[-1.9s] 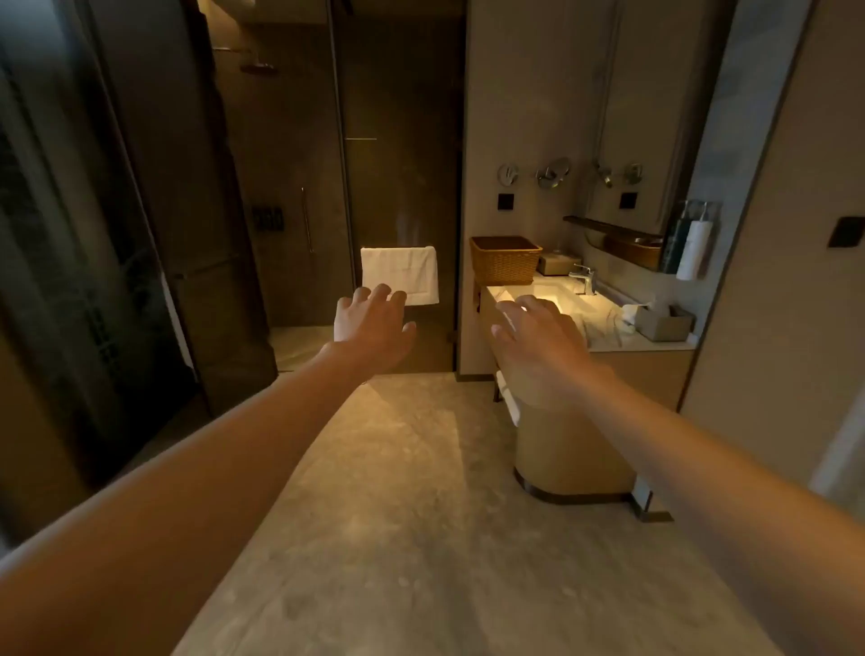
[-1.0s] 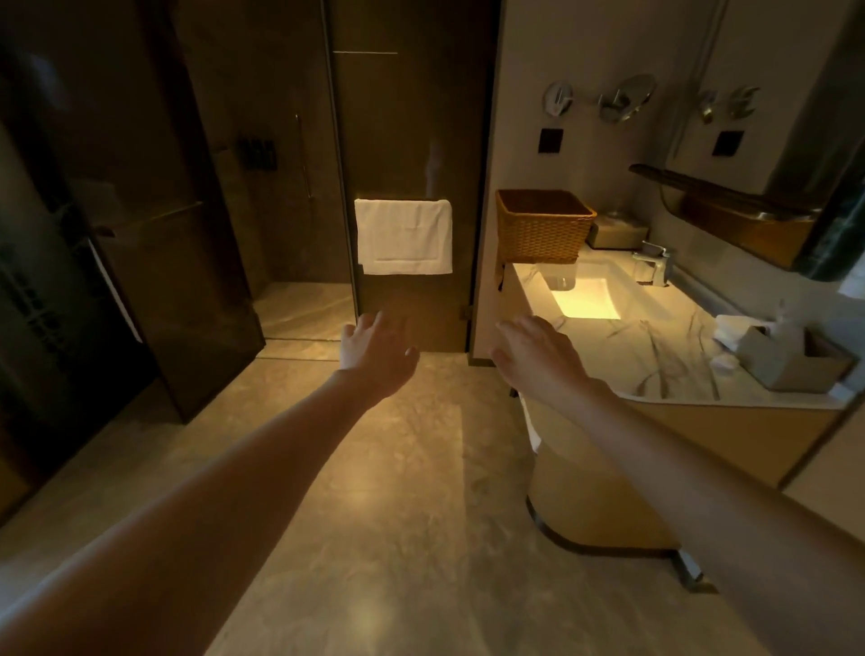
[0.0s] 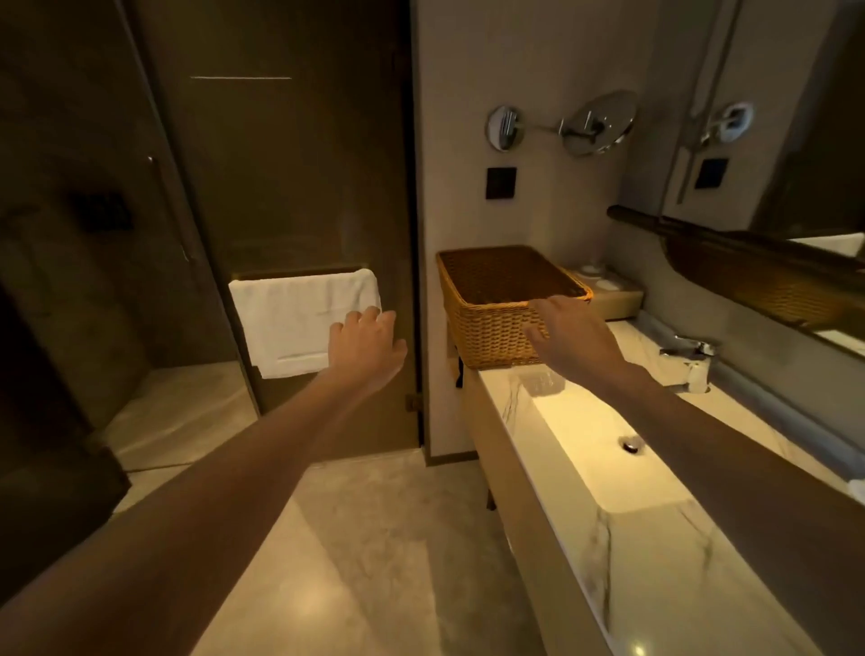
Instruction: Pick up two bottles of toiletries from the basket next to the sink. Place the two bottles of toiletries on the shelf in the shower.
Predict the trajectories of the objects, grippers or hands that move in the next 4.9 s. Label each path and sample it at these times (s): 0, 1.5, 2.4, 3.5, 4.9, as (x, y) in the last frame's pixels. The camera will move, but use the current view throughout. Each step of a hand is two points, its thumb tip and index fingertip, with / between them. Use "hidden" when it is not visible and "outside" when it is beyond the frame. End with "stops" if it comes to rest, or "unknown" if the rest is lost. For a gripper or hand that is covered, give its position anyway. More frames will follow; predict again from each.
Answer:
dark green shampoo pump bottle: hidden (482, 323) (481, 327) (400, 190) (50, 294)
dark green body cleanser pump bottle: hidden (522, 318) (522, 273) (429, 171) (108, 266)
left hand: (405, 336)/(393, 313) (476, 269)/(474, 260) (491, 314)/(478, 315) (409, 186)/(394, 171) (63, 283)/(24, 271)
right hand: (525, 323)/(530, 305) (503, 298)/(513, 289) (513, 278)/(522, 269) (426, 176)/(440, 156) (100, 276)/(107, 259)

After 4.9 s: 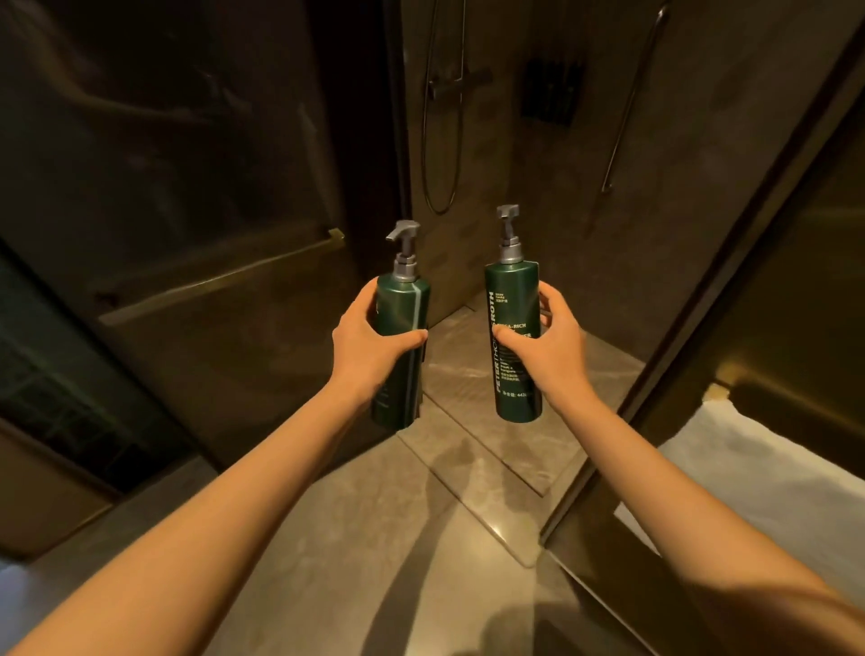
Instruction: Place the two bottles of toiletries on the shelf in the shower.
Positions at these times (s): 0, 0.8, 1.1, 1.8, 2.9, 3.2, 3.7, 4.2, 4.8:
dark green shampoo pump bottle: (399, 345) (468, 179) (480, 162) (445, 53) (332, 20) (329, 20) (315, 19) (310, 21) (301, 23)
dark green body cleanser pump bottle: (514, 334) (522, 173) (530, 154) (491, 40) (366, 3) (364, 11) (355, 13) (343, 14) (338, 16)
left hand: (426, 332)/(389, 276) (484, 169)/(468, 138) (494, 151)/(481, 127) (468, 27)/(440, 1) outside (373, 15)/outside (364, 20)/outside (357, 25)/outside (377, 31)/(358, 19)
right hand: (491, 329)/(523, 283) (514, 174)/(541, 152) (521, 154)/(543, 135) (486, 32)/(493, 8) outside outside (374, 19)/outside (365, 27)/(359, 4) (392, 14)/(383, 1)

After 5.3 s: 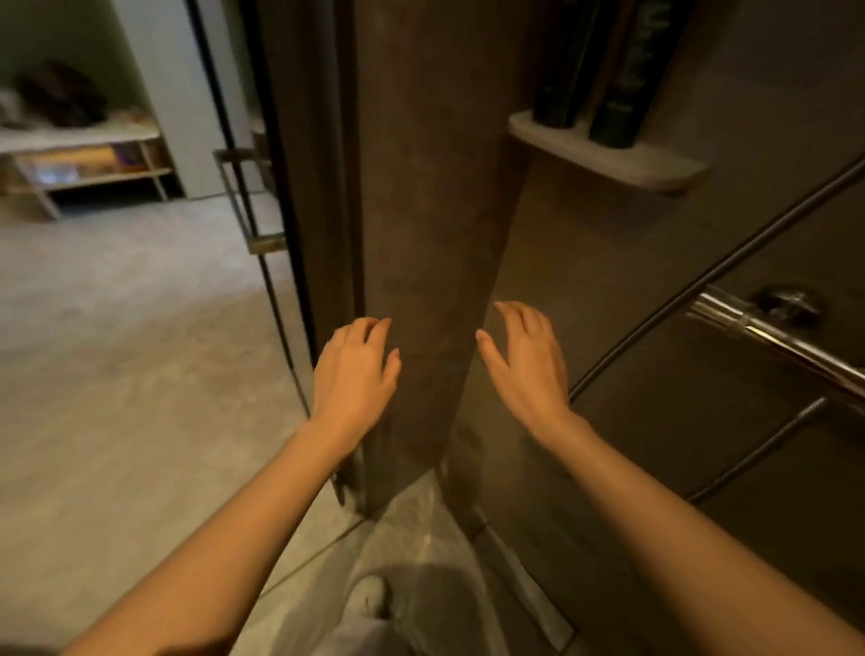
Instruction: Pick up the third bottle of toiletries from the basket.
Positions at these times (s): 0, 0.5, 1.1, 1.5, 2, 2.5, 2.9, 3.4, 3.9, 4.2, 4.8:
left hand: (396, 349)/(383, 319) (57, 433)/(38, 409) outside outside outside outside outside unknown
right hand: (484, 331)/(499, 303) (166, 388)/(171, 363) outside outside outside outside outside unknown

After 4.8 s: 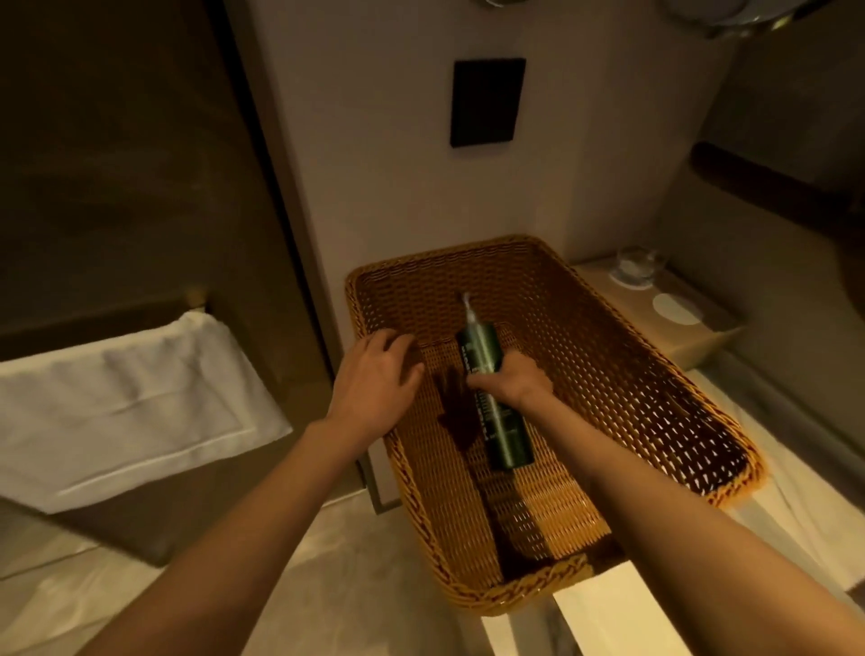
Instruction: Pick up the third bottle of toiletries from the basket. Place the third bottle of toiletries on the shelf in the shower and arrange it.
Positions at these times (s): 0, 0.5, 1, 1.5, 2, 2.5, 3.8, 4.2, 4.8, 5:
dark green body cleanser pump bottle: (492, 390) (109, 243) hidden hidden hidden outside outside outside outside outside
left hand: (420, 361)/(410, 330) (162, 309)/(202, 300) outside unknown
right hand: (467, 379)/(495, 366) (94, 250)/(155, 148) unknown

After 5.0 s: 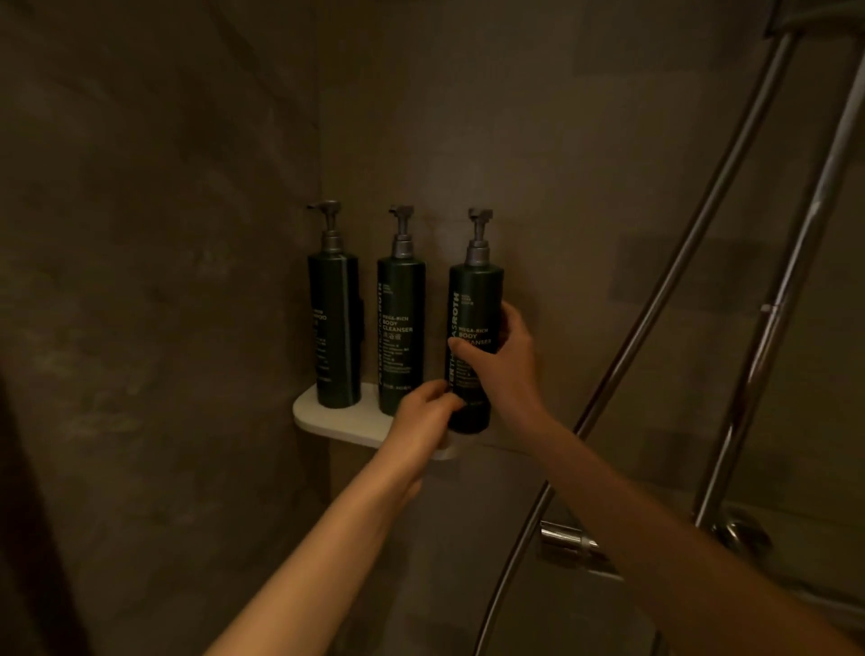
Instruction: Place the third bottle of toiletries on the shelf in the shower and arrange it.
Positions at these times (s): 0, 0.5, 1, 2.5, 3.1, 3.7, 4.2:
left hand: (462, 399)/(470, 384) (438, 392)/(417, 361) (352, 351)/(311, 298) (347, 355)/(311, 310) (405, 349)/(361, 296) (421, 352)/(383, 310) (420, 350)/(380, 308)
right hand: (449, 341)/(481, 299) (446, 339)/(483, 299) (366, 353)/(407, 291) (368, 356)/(411, 328) (442, 330)/(494, 280) (429, 355)/(471, 322) (434, 358)/(478, 322)

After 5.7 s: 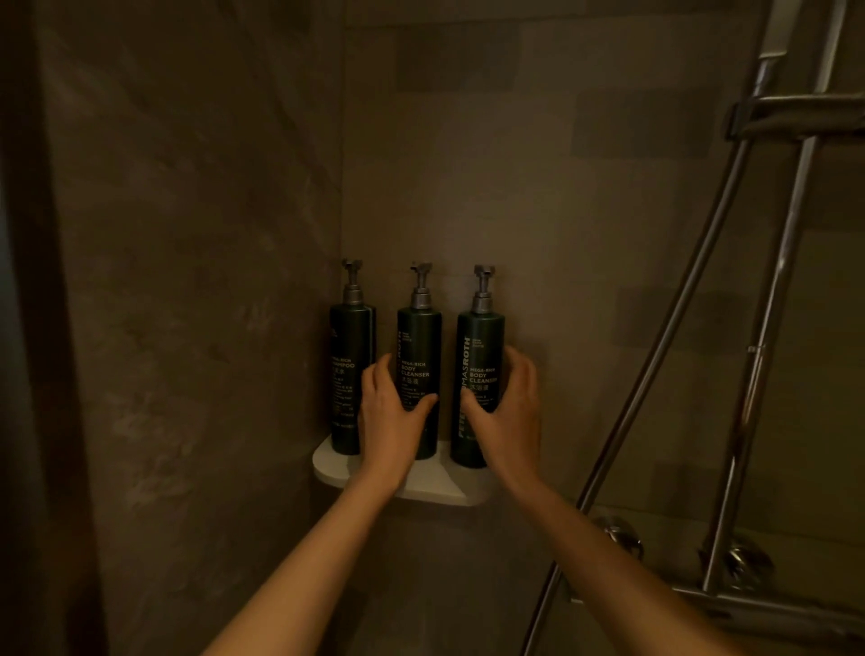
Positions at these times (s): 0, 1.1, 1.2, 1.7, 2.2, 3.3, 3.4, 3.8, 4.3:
left hand: (433, 390)/(389, 348) (368, 382)/(330, 345) (368, 382)/(330, 344) (369, 381)/(332, 343) (368, 386)/(350, 350) (426, 385)/(386, 337) stops
right hand: (462, 391)/(501, 347) (398, 393)/(442, 349) (399, 393)/(442, 349) (398, 393)/(442, 348) (415, 380)/(442, 341) (456, 403)/(496, 373) (455, 402)/(497, 372) (455, 401)/(497, 373) (452, 402)/(489, 374)

